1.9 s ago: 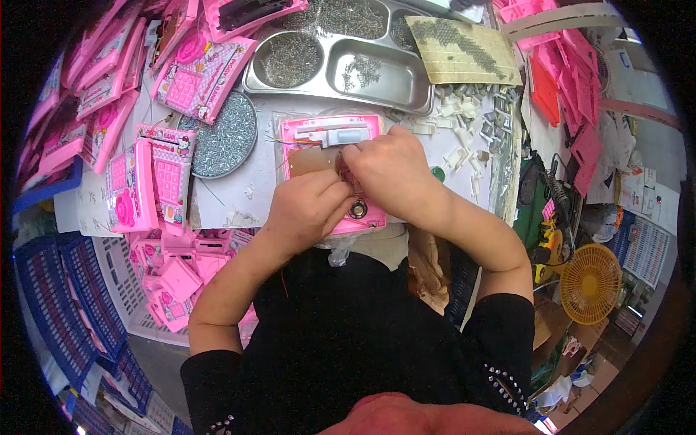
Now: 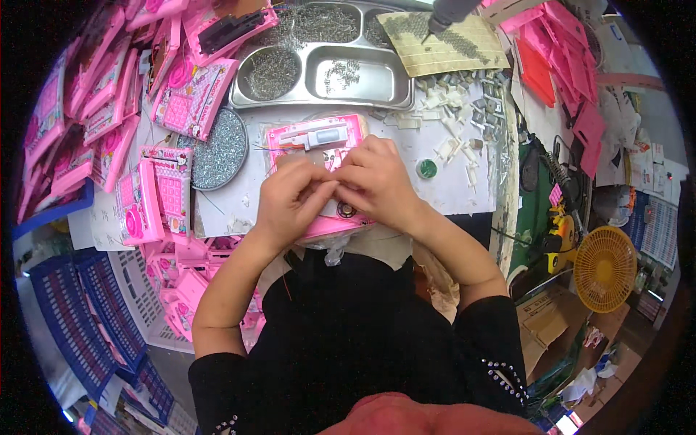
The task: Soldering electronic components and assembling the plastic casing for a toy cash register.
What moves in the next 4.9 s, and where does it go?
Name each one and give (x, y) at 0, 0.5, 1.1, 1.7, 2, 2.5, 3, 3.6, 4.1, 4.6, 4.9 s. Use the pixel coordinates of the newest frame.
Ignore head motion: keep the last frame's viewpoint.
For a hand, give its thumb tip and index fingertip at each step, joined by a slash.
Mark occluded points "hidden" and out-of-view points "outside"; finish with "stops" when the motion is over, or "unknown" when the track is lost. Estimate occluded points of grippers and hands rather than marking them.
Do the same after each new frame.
small silver motor: hidden hidden (481, 104) (405, 176) (388, 184) (381, 186) (391, 159) (413, 151) (473, 154) (493, 142) (489, 139)
left hand: (329, 184)/(328, 176) (331, 179)/(330, 169) (330, 191)/(338, 173) (395, 175)/(387, 181) (377, 195)/(372, 181) (371, 200)/(367, 185) (389, 174)/(379, 164) (407, 167)/(401, 153) (467, 150)/(460, 148) (482, 144)/(495, 140) (474, 47)/(475, 45)
right hand: (339, 185)/(336, 175) (367, 200)/(370, 192) (484, 109)/(480, 100) (412, 182)/(419, 170) (395, 201)/(409, 183) (395, 193)/(404, 182) (402, 163)/(405, 156) (424, 155)/(420, 152) (468, 163)/(480, 137) (491, 150)/(491, 134) (487, 155)/(491, 128)

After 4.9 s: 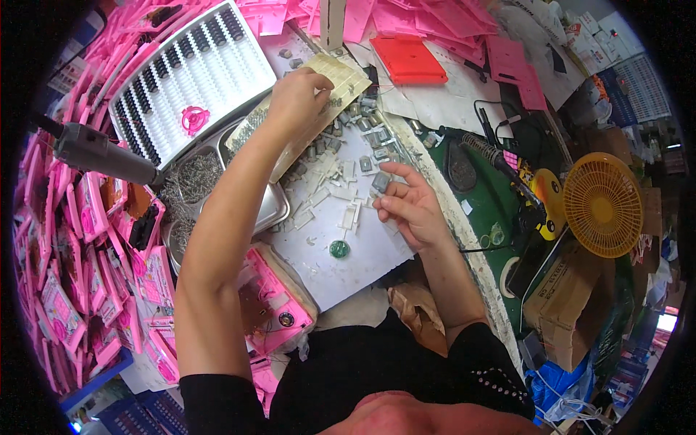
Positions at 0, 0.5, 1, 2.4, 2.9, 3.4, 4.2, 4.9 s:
small silver motor: (381, 182) (374, 205) (350, 239) (305, 323) (300, 327) (291, 325) (301, 268) (274, 275)
left hand: (325, 93)/(328, 89) (327, 78)/(323, 73) (279, 311)/(281, 304) (297, 330)/(284, 329) (294, 333)/(282, 331) (282, 328)/(274, 327) (278, 295)/(272, 290) (281, 315)/(275, 308)
right hand: (384, 201)/(380, 167) (375, 226)/(370, 195) (352, 248)/(344, 229) (307, 333)/(294, 315) (306, 334)/(290, 322) (300, 331)/(286, 321) (308, 279)/(298, 264) (283, 277)/(273, 266)

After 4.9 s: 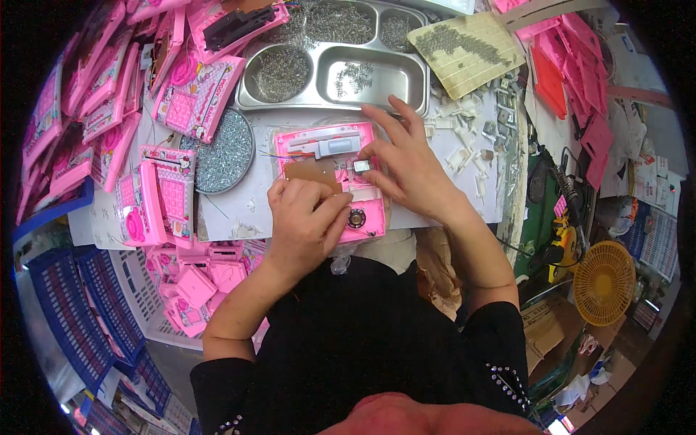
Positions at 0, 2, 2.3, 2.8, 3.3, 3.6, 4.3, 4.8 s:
small silver motor: (361, 165) (346, 166) (347, 168) (351, 168) (354, 167) (357, 167) (359, 165) (362, 165)
left hand: (343, 211)/(346, 201) (332, 174)/(332, 163) (323, 170)/(319, 165) (332, 177)/(332, 170) (305, 177)/(303, 169) (294, 174)/(287, 152) (347, 165)/(347, 156) (351, 171)/(348, 164)
right hand: (368, 173)/(369, 154) (349, 177)/(354, 169) (351, 175)/(357, 168) (347, 181)/(347, 169) (329, 172)/(314, 163) (360, 169)/(363, 161) (363, 165)/(371, 156) (417, 175)/(423, 174)

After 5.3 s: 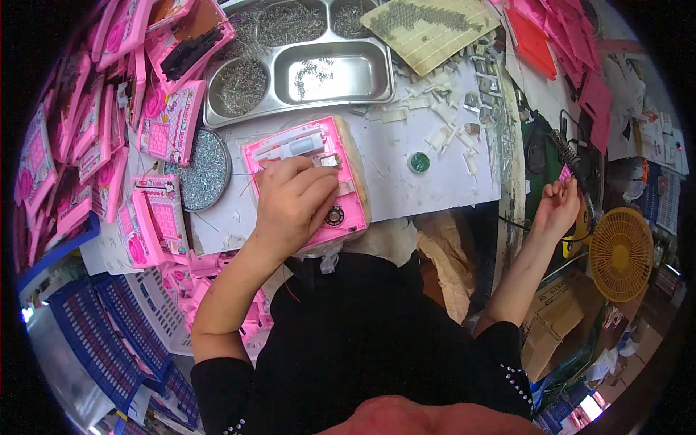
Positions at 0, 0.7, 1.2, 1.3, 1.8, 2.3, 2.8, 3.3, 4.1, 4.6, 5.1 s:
black soldering iron: (570, 179) (511, 202) (412, 193) (412, 193) (411, 192) (416, 191) (418, 184) (409, 185) (405, 188) (415, 185) (426, 180)
left hand: (332, 190)/(333, 179) (324, 173)/(322, 166) (326, 174)/(323, 167) (326, 174)/(323, 167) (327, 174)/(324, 168) (326, 174)/(323, 166) (325, 169)/(321, 162) stops
right hand: (572, 182)/(573, 176) (508, 207)/(515, 190) (396, 198)/(404, 179) (396, 196)/(404, 178) (393, 198)/(402, 179) (398, 199)/(406, 178) (401, 191)/(409, 170) (390, 192)/(397, 172) (387, 194)/(394, 179) (398, 192)/(401, 176) (413, 189)/(420, 164)

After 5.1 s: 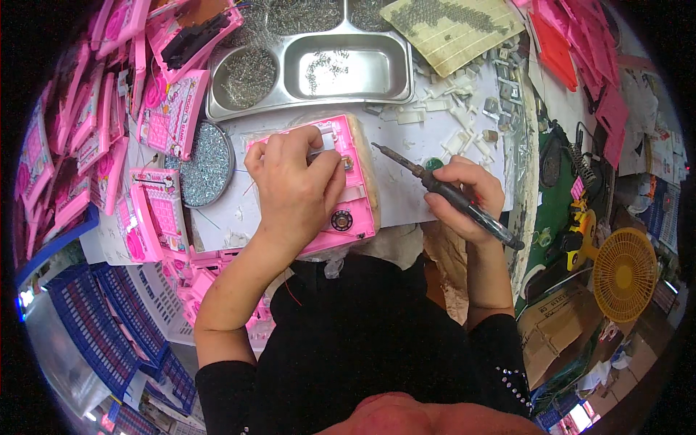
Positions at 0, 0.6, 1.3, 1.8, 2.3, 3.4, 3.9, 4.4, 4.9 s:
black soldering iron: (440, 188) (447, 185) (374, 157) (340, 149) (341, 178) (383, 199) (392, 199) (333, 166) (334, 167)
left hand: (337, 167)/(334, 161) (308, 178)/(287, 149) (299, 167)/(294, 164) (299, 169)/(300, 159) (299, 171)/(294, 167) (305, 168)/(294, 167) (303, 172)/(295, 171) (309, 182)/(302, 172) (301, 177)/(302, 172)
right hand: (426, 198)/(436, 172) (432, 194)/(444, 172) (345, 168)/(350, 128) (308, 160)/(302, 116) (333, 182)/(322, 153) (368, 203)/(370, 184) (376, 206)/(377, 186) (323, 175)/(310, 141) (324, 171)/(312, 150)

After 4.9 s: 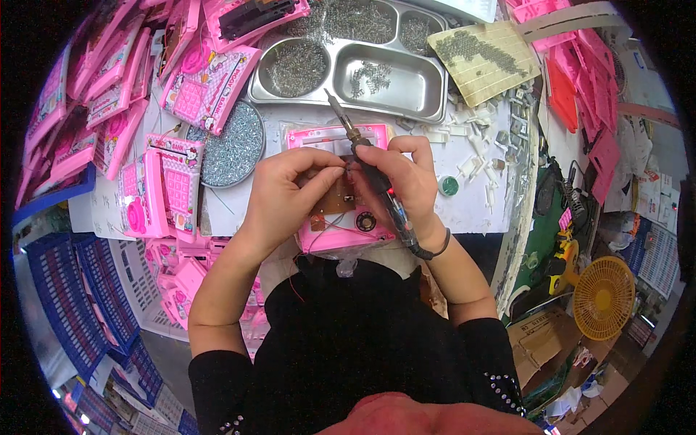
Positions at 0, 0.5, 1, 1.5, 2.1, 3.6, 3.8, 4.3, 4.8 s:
black soldering iron: (372, 170) (421, 184) (407, 209) stops
right hand: (357, 172)/(360, 149) (397, 193)/(412, 164) (393, 213)/(400, 201) (390, 210)/(397, 200) (398, 212)/(402, 199) (393, 206)/(396, 191) stops

